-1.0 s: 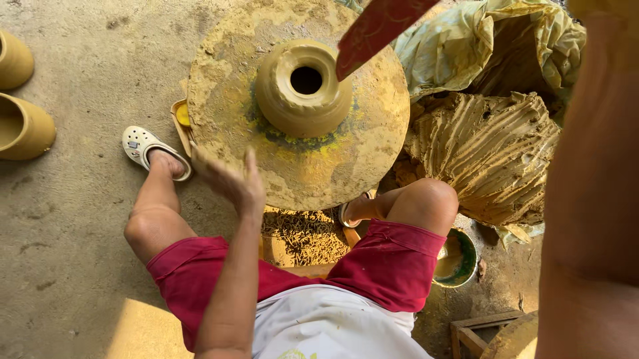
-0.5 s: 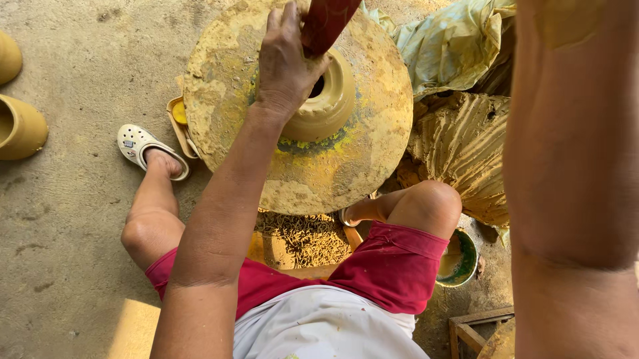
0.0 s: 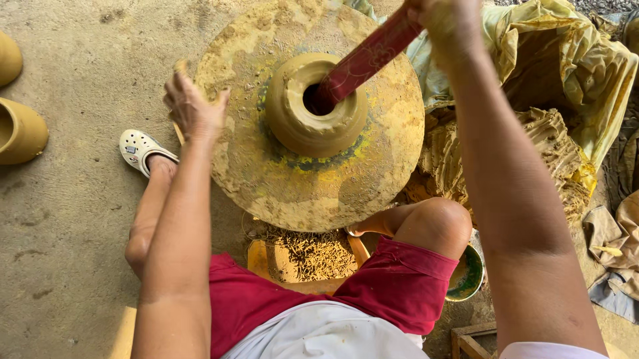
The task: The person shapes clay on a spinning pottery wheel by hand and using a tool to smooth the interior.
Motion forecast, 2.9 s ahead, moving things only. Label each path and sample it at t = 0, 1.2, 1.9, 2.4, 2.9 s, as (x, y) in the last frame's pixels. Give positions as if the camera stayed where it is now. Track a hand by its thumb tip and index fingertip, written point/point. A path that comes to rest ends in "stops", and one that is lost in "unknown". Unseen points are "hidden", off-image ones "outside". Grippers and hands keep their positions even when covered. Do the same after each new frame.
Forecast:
red shaping tool: (367, 58) (343, 62) stops
left hand: (232, 92)/(182, 61) (241, 184)/(208, 189) (245, 184)/(238, 178) (354, 257)/(349, 242) (346, 266)/(340, 247)
right hand: outside (338, 74)/(341, 68) (338, 72)/(342, 63) (336, 73)/(335, 68) (338, 71)/(337, 65)

